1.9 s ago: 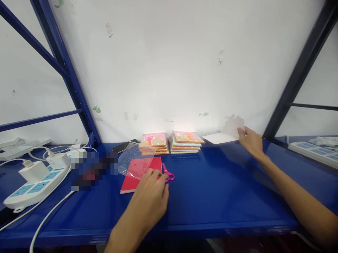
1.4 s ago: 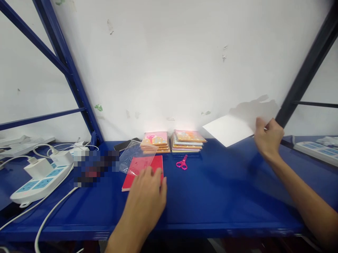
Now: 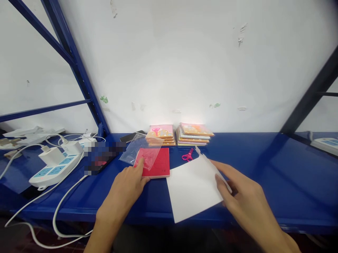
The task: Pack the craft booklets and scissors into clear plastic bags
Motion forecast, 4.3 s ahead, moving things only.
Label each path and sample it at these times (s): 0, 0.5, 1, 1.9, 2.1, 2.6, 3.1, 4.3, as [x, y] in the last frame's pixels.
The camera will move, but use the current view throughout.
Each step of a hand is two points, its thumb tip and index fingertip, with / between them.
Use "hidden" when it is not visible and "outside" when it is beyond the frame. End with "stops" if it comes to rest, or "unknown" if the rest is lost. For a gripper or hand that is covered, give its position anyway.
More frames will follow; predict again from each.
red craft paper booklet: [153, 162] [153, 163] [154, 161] [190, 180] [201, 188] [200, 176] [200, 160] [204, 168]
orange and white bunny cover card: [195, 186] [175, 177] [169, 175] [220, 198] [238, 209] [231, 197] [218, 171] [220, 172]
left hand: [146, 176]/[142, 158] [144, 178]/[141, 162] [132, 179]/[140, 178] unknown
right hand: [220, 178]/[207, 160] [195, 177]/[182, 153] [181, 168]/[172, 160] [220, 187]/[211, 167] [242, 203]/[229, 181] [240, 188]/[249, 161] [215, 175]/[215, 156] [204, 178]/[199, 170]

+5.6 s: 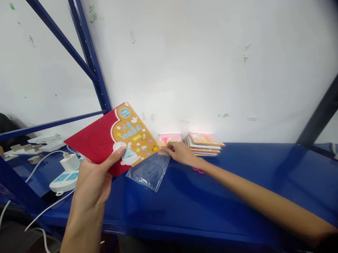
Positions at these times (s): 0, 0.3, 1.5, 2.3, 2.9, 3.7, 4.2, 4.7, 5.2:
red craft paper booklet: [110, 141] [138, 147] [162, 162] [162, 163] [163, 165] [165, 180] [165, 180] [163, 180] [162, 179]
orange and white bunny cover card: [132, 137] [157, 147] [173, 167] [172, 167] [173, 171] [175, 190] [175, 190] [172, 189] [171, 188]
clear plastic bag: [150, 171] [179, 180] [197, 208] [199, 214] [206, 210] [213, 215] [212, 215] [209, 212] [208, 213]
left hand: [130, 146]/[119, 135] [150, 150]/[139, 139] [168, 163]/[159, 159] [167, 163]/[157, 160] [168, 166]/[160, 160] [172, 179]/[167, 168] [172, 179]/[166, 167] [169, 180]/[163, 165] [166, 180]/[162, 165]
right hand: [166, 150]/[167, 152] [185, 142]/[190, 154] [188, 178]/[194, 177] [187, 185]/[186, 179] [191, 184]/[192, 186] [191, 191]/[187, 175] [190, 189]/[183, 169] [192, 189]/[182, 166] [190, 187]/[182, 166]

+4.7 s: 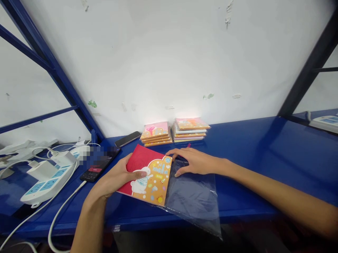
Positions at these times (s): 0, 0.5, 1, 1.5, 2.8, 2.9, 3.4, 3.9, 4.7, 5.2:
red craft paper booklet: [145, 174] [144, 173] [144, 173] [147, 176] [154, 143] [158, 128] [167, 156] [159, 163] stops
orange and white bunny cover card: [155, 181] [154, 181] [154, 181] [157, 184] [165, 161] [164, 145] [169, 168] [158, 172] [158, 174] [159, 176]
clear plastic bag: [193, 197] [192, 197] [192, 201] [196, 202] [186, 183] [175, 176] [169, 162] [161, 163] stops
pink scissors: [189, 146] [189, 146] [189, 146] [189, 146] [189, 146] [189, 146] hidden hidden [195, 126] [147, 137]
left hand: [149, 174]/[146, 158] [147, 174]/[145, 159] [147, 173]/[144, 158] [151, 175]/[150, 161] [107, 139]/[139, 136] [125, 144]/[145, 134] [151, 149]/[142, 131] [141, 148]/[136, 143] [142, 149]/[141, 145] [144, 153]/[143, 146]
right hand: [176, 177]/[166, 156] [174, 176]/[166, 156] [173, 171]/[165, 154] [173, 164]/[167, 155] [181, 151]/[179, 152] [181, 142]/[178, 142] [178, 142]/[175, 138] [185, 160]/[178, 154] [193, 120]/[194, 115] [150, 131]/[150, 130]

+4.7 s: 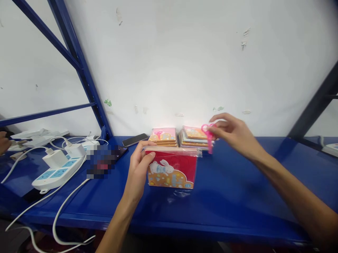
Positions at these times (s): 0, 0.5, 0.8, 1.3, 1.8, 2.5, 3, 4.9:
red craft paper booklet: [172, 167] [173, 168] [173, 169] [173, 168] [172, 169] [178, 183] [181, 191] [206, 211]
orange and white bunny cover card: [169, 177] [170, 179] [170, 179] [169, 179] [169, 180] [177, 198] [179, 205] [201, 223]
clear plastic bag: [173, 168] [173, 169] [173, 169] [173, 170] [172, 170] [178, 186] [181, 194] [206, 212]
pink scissors: [209, 136] [169, 140] [168, 144] [169, 141] [167, 165] [179, 197] [181, 201] [219, 229]
left hand: [156, 151]/[155, 147] [158, 154]/[157, 148] [158, 156]/[157, 148] [158, 156]/[157, 148] [157, 156]/[157, 149] [167, 161]/[164, 160] [168, 170]/[175, 171] [184, 185]/[185, 186]
right hand: [207, 130]/[208, 126] [171, 136]/[170, 134] [169, 140]/[168, 138] [172, 136]/[170, 133] [166, 152]/[165, 154] [186, 158]/[182, 163] [189, 169]/[184, 169] unknown

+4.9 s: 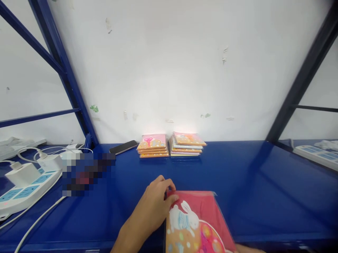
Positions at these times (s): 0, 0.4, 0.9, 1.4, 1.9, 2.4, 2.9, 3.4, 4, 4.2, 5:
red craft paper booklet: [196, 221] [217, 179] [187, 136] stops
orange and white bunny cover card: [191, 237] [217, 193] [187, 139] stops
clear plastic bag: [196, 223] [217, 181] [187, 137] stops
pink scissors: [209, 242] [220, 190] [188, 138] hidden hidden hidden hidden hidden hidden hidden hidden
pink craft paper booklet: [153, 141] [153, 141] [153, 141] [151, 142] [152, 157] [170, 178] [176, 172] [175, 171] [151, 172] [152, 168] [172, 170]
orange and white bunny cover card: [154, 144] [154, 144] [154, 144] [151, 144] [154, 162] [177, 179] [183, 171] [183, 170] [160, 174] [162, 168] [186, 168]
clear plastic bag: [153, 142] [153, 142] [153, 142] [151, 142] [152, 158] [170, 179] [177, 172] [181, 171] [211, 166] [212, 168] [223, 161]
pink scissors: [148, 141] [148, 141] [148, 141] [148, 142] [149, 160] [171, 184] [177, 179] [178, 175] [195, 190] stops
left hand: [173, 195]/[174, 196] [159, 181]/[161, 182] [157, 185]/[160, 181] [157, 186]/[160, 181] [139, 169]/[143, 172] [151, 179]/[150, 179] [158, 172]/[156, 177] [160, 172]/[160, 173] [144, 171]/[138, 169] [142, 170]/[139, 166] [159, 170]/[160, 161]

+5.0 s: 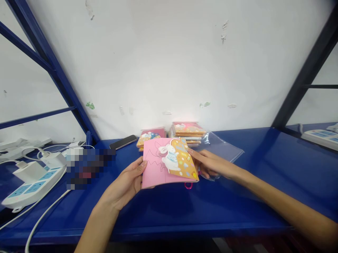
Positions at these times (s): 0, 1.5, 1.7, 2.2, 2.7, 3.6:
pink craft paper booklet: [165, 162] [132, 166] [137, 167] [139, 168] [135, 168] [135, 168]
orange and white bunny cover card: [180, 160] [173, 171] stops
clear plastic bag: [219, 151] [242, 146] [242, 152] stops
magenta craft booklet with bunny cover: [152, 135] [152, 135] [152, 135] [152, 135] [149, 139] [179, 157]
clear plastic bag: [152, 134] [152, 134] [152, 134] [152, 134] [149, 138] [177, 156]
blue scissors: [151, 136] [151, 136] [151, 136] [151, 136] [158, 137] [181, 143]
left hand: [153, 163]/[156, 154] [128, 164]/[125, 166] [132, 162]/[127, 171] [128, 159]/[127, 159] [121, 156]/[125, 157] [159, 165]/[162, 154]
right hand: [186, 150]/[193, 171] [246, 131]/[251, 131] [242, 128]/[244, 125] [156, 150]/[153, 138] [153, 143]/[150, 143] [193, 149]/[192, 142]

